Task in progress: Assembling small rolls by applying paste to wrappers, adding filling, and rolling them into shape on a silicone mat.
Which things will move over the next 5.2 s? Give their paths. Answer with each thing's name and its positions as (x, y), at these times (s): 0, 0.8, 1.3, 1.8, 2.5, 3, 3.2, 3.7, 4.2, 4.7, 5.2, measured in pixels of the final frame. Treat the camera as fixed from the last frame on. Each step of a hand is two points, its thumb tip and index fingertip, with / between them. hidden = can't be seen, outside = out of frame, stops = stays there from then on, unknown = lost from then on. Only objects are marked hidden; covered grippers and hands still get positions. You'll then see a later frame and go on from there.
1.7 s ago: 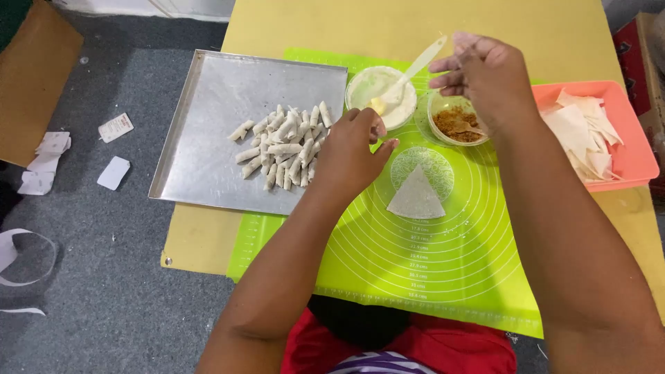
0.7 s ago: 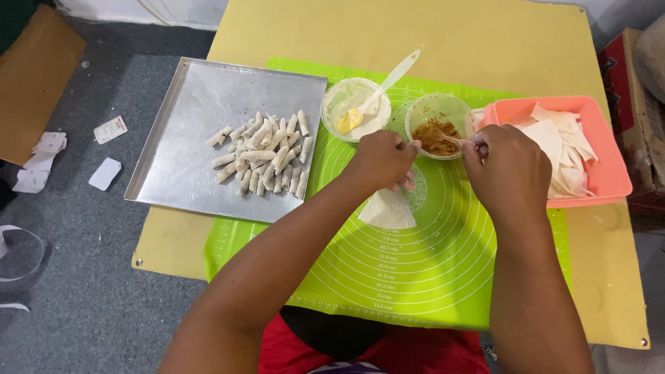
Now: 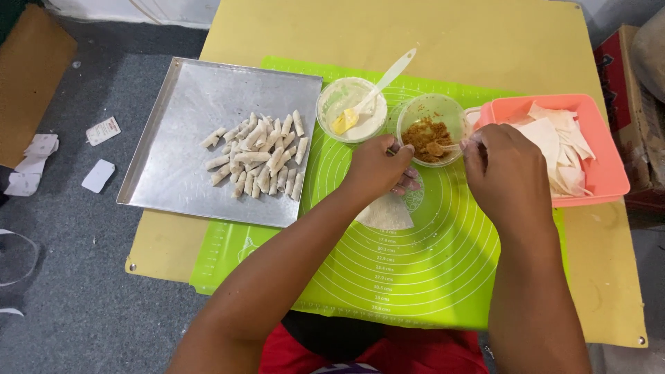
clear plastic tub of brown filling: (431, 129) (419, 135) (419, 133) (420, 132) (421, 133) (417, 130) (418, 131) (422, 133) (422, 129) (419, 125) (419, 133)
small clear plastic spoon: (449, 148) (429, 145) (422, 149) (419, 149) (432, 147) (423, 155) (425, 144) (437, 136) (423, 146) (410, 155) (416, 154)
left hand: (412, 148)/(409, 158) (399, 158)/(398, 173) (395, 157)/(394, 170) (397, 160)/(396, 173) (392, 156)/(391, 169) (389, 150)/(373, 169) (388, 155)/(388, 167) (393, 156)/(394, 169) (391, 152)/(390, 163) stops
right hand: (476, 147)/(480, 158) (437, 134)/(439, 142) (431, 140)/(433, 150) (428, 143)/(436, 156) (462, 132)/(461, 143) (443, 151)/(445, 156) (443, 141)/(445, 142) (459, 136)/(459, 138) (446, 144)/(447, 146) (423, 154)/(424, 157) (438, 147)/(433, 163)

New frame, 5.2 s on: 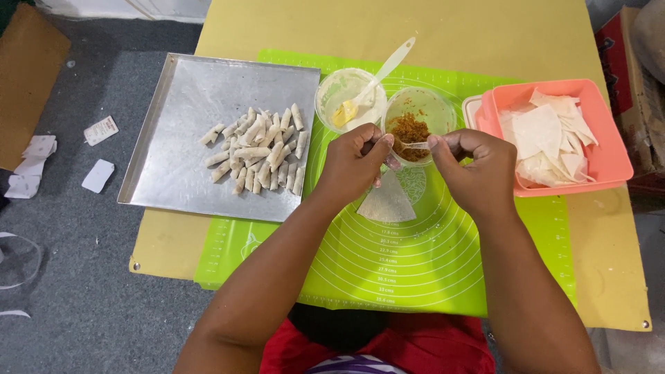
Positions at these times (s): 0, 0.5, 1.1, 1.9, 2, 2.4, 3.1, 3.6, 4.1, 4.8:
small clear plastic spoon: (416, 145) (448, 122) (421, 138) (411, 151) (411, 153) (437, 131) (424, 138) (415, 148) (442, 130) (474, 113)
left hand: (389, 139)/(391, 152) (391, 137)/(391, 154) (393, 139)/(395, 154) (392, 136)/(395, 149) (391, 138)/(393, 151) (392, 138)/(394, 151) (394, 137)/(396, 152) (391, 136)/(396, 150) (392, 134)/(395, 149) (388, 136)/(393, 135)
right hand: (438, 137)/(433, 154) (480, 116)/(471, 145) (444, 132)/(442, 134) (427, 145)/(428, 156) (427, 145)/(429, 158) (468, 126)/(461, 144) (448, 133)/(445, 133) (435, 144)/(435, 156) (473, 125)/(467, 140) (514, 110)/(500, 126)

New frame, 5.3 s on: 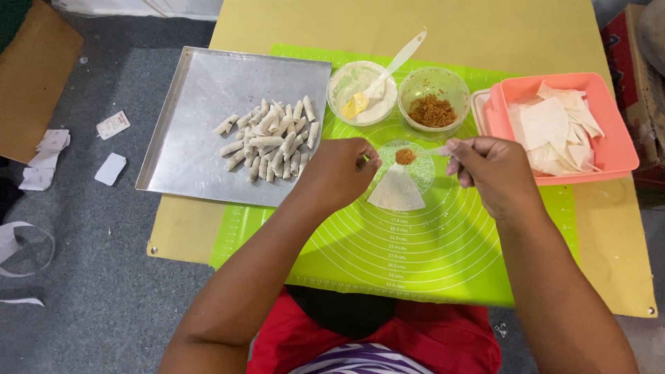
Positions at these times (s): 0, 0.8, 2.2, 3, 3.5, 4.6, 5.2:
small clear plastic spoon: (424, 154) (417, 185) (414, 189) (413, 191) (417, 187) (416, 194) (465, 111)
left hand: (374, 158)/(373, 157) (370, 194)/(367, 184) (377, 194)/(374, 186) (383, 196)/(386, 187) (374, 195)/(386, 186) (376, 199)/(377, 180) (377, 193)/(364, 181)
right hand: (452, 140)/(448, 151) (442, 188)/(438, 183) (437, 191)/(435, 185) (436, 194)/(433, 188) (439, 191)/(436, 187) (439, 196)/(437, 193) (491, 120)/(497, 135)

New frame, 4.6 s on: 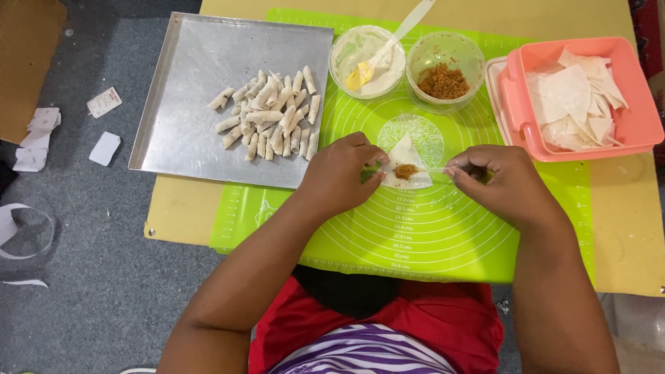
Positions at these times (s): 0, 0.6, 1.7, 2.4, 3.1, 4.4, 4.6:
small clear plastic spoon: (425, 170) (483, 77) (460, 83) stops
left hand: (383, 176)/(383, 156) (384, 170)/(370, 158) (385, 165)/(376, 159) (395, 166)/(389, 161) (392, 163)/(400, 124) (393, 158)/(398, 115) (397, 152)/(397, 103)
right hand: (450, 173)/(448, 170) (511, 88)/(517, 105) (427, 166)/(433, 156) (425, 166)/(429, 160) (425, 161)/(426, 154) stops

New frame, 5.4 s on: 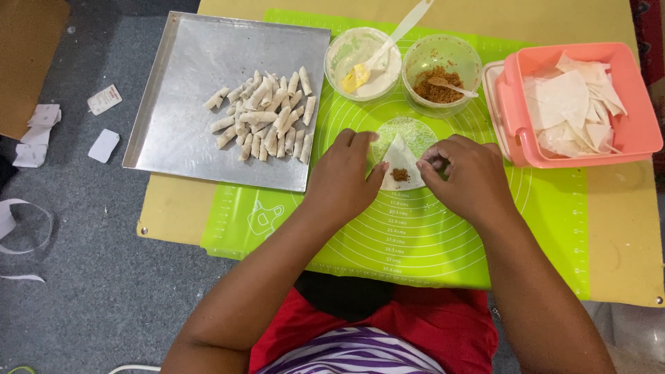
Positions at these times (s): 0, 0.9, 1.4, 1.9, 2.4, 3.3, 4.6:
left hand: (380, 164)/(374, 136) (377, 171)/(373, 171) (384, 178)/(391, 162) (385, 177)/(390, 163) (387, 176)/(395, 165) (392, 184)/(399, 165) (390, 181)/(388, 177)
right hand: (423, 165)/(427, 156) (426, 174)/(430, 171) (419, 178)/(413, 161) (417, 176)/(409, 164) (416, 177)/(412, 164) (417, 190)/(416, 181) (412, 196)/(414, 181)

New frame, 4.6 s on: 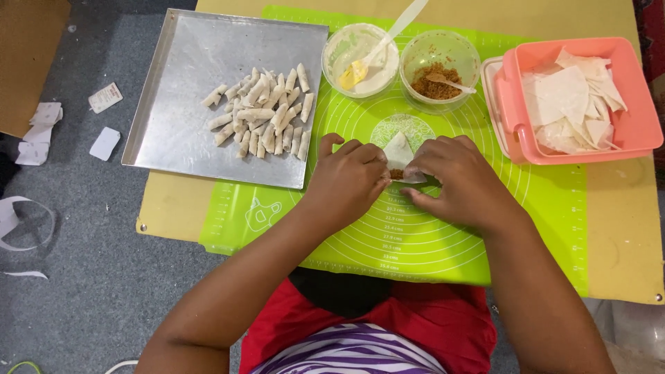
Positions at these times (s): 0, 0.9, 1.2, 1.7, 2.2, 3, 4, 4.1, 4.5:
left hand: (386, 177)/(384, 173) (382, 171)/(378, 168) (380, 176)/(380, 171) (379, 169)/(377, 166) (382, 167)/(377, 160) (386, 166)/(387, 168) (393, 168)/(386, 171) stops
right hand: (408, 192)/(409, 177) (413, 174)/(411, 172) (411, 183)/(411, 177) (412, 173)/(412, 170) (412, 171)/(417, 171) (412, 173)/(409, 168) (421, 171)/(428, 168) (421, 171)/(426, 169) (422, 165)/(423, 161)

